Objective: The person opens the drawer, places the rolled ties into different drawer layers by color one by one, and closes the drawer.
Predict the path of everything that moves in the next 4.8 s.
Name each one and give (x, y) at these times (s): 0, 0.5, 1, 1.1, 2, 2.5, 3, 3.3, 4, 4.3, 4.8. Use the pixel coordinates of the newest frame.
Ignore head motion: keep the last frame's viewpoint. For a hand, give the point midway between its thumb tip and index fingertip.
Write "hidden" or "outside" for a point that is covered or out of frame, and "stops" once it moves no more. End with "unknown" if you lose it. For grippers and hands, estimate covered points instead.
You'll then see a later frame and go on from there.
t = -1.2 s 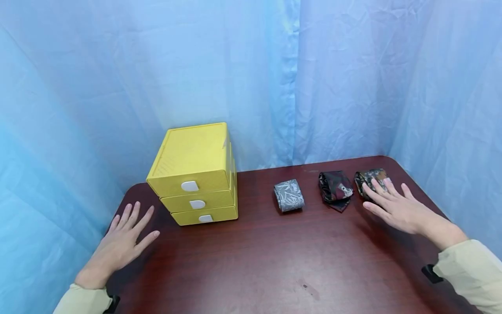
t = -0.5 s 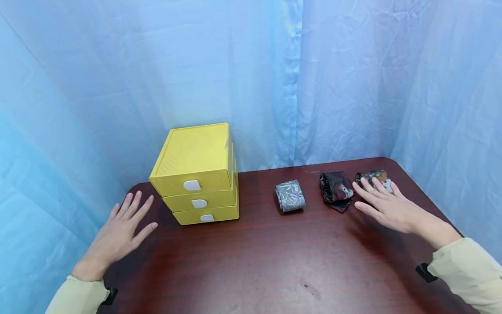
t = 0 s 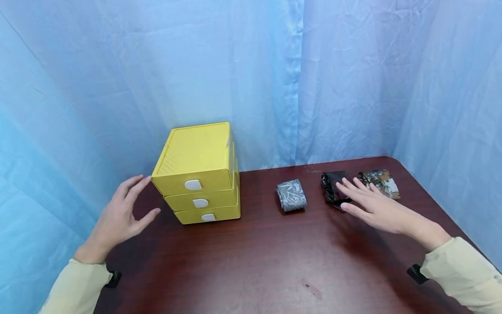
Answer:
yellow drawer with white handle: (192, 182) (192, 182) (192, 182) (192, 182) (192, 182) (192, 182) (192, 182) (192, 182) (191, 182) (191, 185) (188, 194)
left hand: (160, 193) (153, 167) (163, 162) (164, 163) stops
right hand: (342, 195) (314, 207) (292, 218) (290, 220) (273, 228) (241, 212) (211, 197) (200, 190) (194, 185) (193, 188) (189, 203)

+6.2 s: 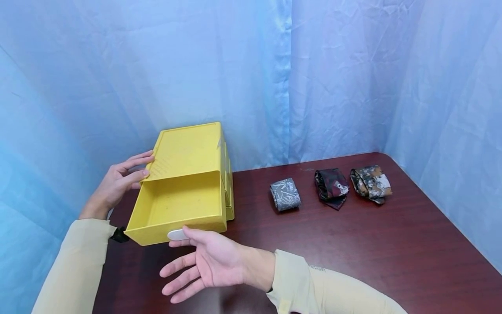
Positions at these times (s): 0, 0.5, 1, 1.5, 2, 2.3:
right hand: (178, 234) (179, 236) (179, 236) (178, 240) (189, 270) (208, 264)

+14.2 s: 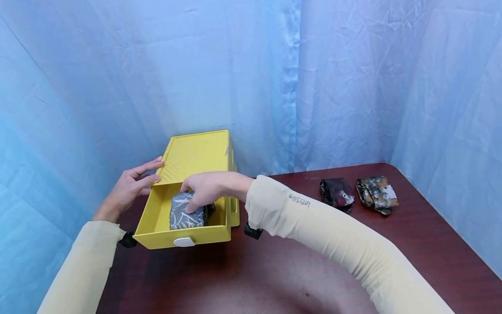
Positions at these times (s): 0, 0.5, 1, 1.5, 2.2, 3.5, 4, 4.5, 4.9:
right hand: (189, 201) (198, 207) (198, 205) (195, 204) (174, 226) (179, 247) stops

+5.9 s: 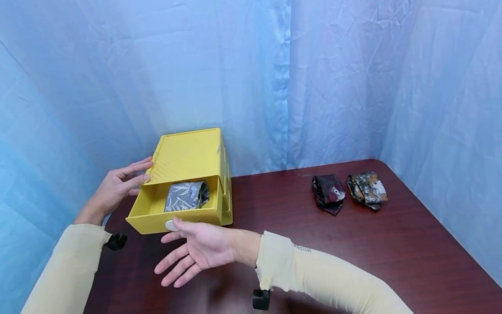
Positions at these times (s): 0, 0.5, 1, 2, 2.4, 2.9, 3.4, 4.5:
yellow drawer with white handle: (175, 216) (176, 215) (177, 208) (183, 191) stops
right hand: (169, 230) (170, 228) (173, 218) (178, 199) (179, 196) (180, 195) (180, 196) (191, 212)

